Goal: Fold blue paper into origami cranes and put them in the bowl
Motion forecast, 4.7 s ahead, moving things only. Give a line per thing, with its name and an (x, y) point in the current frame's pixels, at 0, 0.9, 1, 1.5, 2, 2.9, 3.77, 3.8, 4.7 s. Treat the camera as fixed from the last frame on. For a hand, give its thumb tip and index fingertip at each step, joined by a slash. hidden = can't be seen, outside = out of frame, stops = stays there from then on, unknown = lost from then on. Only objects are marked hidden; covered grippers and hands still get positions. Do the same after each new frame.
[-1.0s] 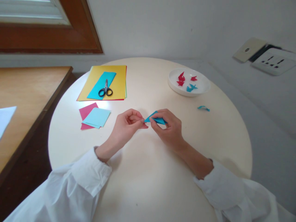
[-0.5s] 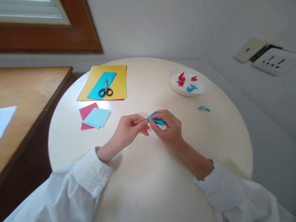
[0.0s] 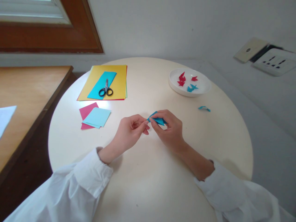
partly folded blue paper crane: (156, 118) (151, 118) (151, 117) (147, 117) (143, 118) (141, 119) (137, 120) stops
left hand: (149, 122)/(148, 128) (146, 120)/(145, 124) (146, 119)/(145, 124) (146, 119)/(142, 126) (145, 120)/(143, 116) (147, 119)/(145, 120) (145, 116)/(140, 120) (144, 116)/(140, 120) (146, 117)/(140, 116)
right hand: (152, 119)/(151, 121) (149, 121)/(147, 118) (150, 121)/(148, 119) (149, 121)/(147, 119) (150, 119)/(146, 120) (148, 122)/(149, 121) stops

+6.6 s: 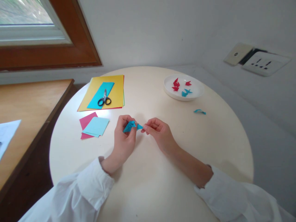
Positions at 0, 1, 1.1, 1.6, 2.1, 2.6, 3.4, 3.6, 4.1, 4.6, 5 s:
partly folded blue paper crane: (133, 125) (133, 125) (133, 125) (133, 127) (141, 122) (144, 121) (144, 122) (143, 121) (142, 122) stops
left hand: (137, 124)/(132, 122) (137, 124)/(133, 123) (137, 124)/(133, 123) (140, 127)/(137, 124) (138, 123)/(136, 125) (142, 125)/(140, 128) (144, 127)/(137, 121) (143, 126)/(136, 121) (142, 127)/(136, 120) (139, 123)/(134, 119) (140, 125)/(138, 122)
right hand: (142, 125)/(147, 127) (141, 128)/(148, 125) (142, 128)/(149, 126) (141, 128)/(146, 125) (148, 125)/(149, 125) (149, 124)/(146, 126) (146, 125)/(142, 129) (144, 127)/(139, 130) (143, 128)/(139, 130) (144, 129)/(139, 128) (146, 125)/(145, 125)

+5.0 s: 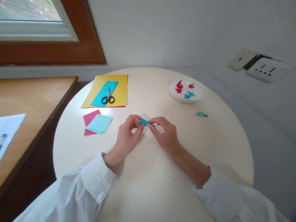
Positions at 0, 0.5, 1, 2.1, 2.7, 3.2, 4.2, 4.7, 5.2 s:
partly folded blue paper crane: (145, 123) (146, 122) (146, 123) (145, 123) (146, 121) (147, 126) (154, 124) (155, 126) (155, 129)
left hand: (143, 125)/(141, 121) (142, 123)/(141, 120) (142, 125)/(144, 125) (143, 125)/(145, 126) (143, 122)/(144, 123) (145, 122)/(140, 134) (147, 126)/(145, 127) (148, 126)/(146, 129) (149, 131)/(146, 133)
right hand: (149, 124)/(148, 124) (151, 122)/(150, 124) (149, 125)/(147, 126) (149, 126)/(149, 128) (146, 130)/(139, 123) (148, 130)/(146, 131) (151, 124)/(152, 126) (152, 123)/(154, 127) (151, 126)/(155, 129)

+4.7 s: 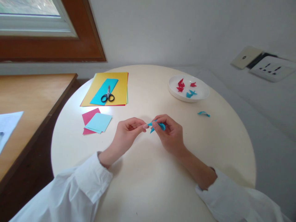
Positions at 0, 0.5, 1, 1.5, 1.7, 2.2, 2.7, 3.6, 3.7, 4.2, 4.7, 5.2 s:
partly folded blue paper crane: (156, 126) (157, 129) (157, 128) (156, 128) (157, 128) (156, 129) (156, 128) (156, 131) (156, 131) stops
left hand: (149, 125)/(146, 128) (150, 131)/(147, 132) (149, 131)/(147, 133) (148, 133)/(145, 134) (149, 131)/(145, 133) (149, 135)/(146, 135) (150, 131)/(146, 128) (152, 132)/(153, 139) (152, 131)/(151, 140) (152, 130)/(149, 142) (152, 133)/(151, 139) (148, 134)/(151, 137)
right hand: (153, 123)/(155, 127) (152, 126)/(156, 129) (152, 125)/(156, 128) (151, 126)/(156, 128) (152, 124)/(156, 127) (150, 126)/(154, 128) (151, 126)/(155, 128) (149, 129)/(154, 133) (149, 129)/(154, 133) (149, 129)/(153, 132) (151, 128)/(153, 131) (149, 131)/(151, 132)

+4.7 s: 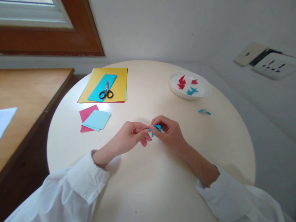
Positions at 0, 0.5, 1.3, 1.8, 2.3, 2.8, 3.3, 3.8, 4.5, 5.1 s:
partly folded blue paper crane: (155, 129) (154, 130) (149, 124) (147, 121) (143, 124) (140, 125) stops
left hand: (152, 131)/(152, 138) (149, 132)/(151, 135) (155, 125)/(147, 132) (147, 124)/(142, 129) (149, 124)/(146, 124) (146, 125)/(146, 125) (148, 124)/(141, 127) (147, 125)/(142, 127) (147, 123)/(141, 122) (146, 123)/(141, 122)
right hand: (151, 126)/(154, 129) (150, 129)/(152, 130) (151, 123)/(150, 126) (151, 124)/(148, 124) (150, 125)/(148, 124) (149, 126)/(148, 127) (147, 127)/(149, 129) (148, 127)/(151, 130) (150, 124)/(153, 122) (150, 124)/(150, 127)

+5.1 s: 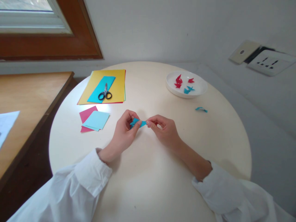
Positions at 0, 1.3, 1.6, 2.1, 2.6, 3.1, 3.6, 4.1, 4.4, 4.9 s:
partly folded blue paper crane: (138, 123) (137, 122) (141, 119) stops
right hand: (147, 122)/(147, 126) (147, 121)/(148, 122) (150, 118)/(151, 122) (152, 119)/(152, 123) (147, 122)/(145, 120) (146, 123)/(142, 124) (146, 123)/(140, 123) (145, 123)/(139, 123) (146, 124)/(139, 124) (149, 121)/(141, 118)

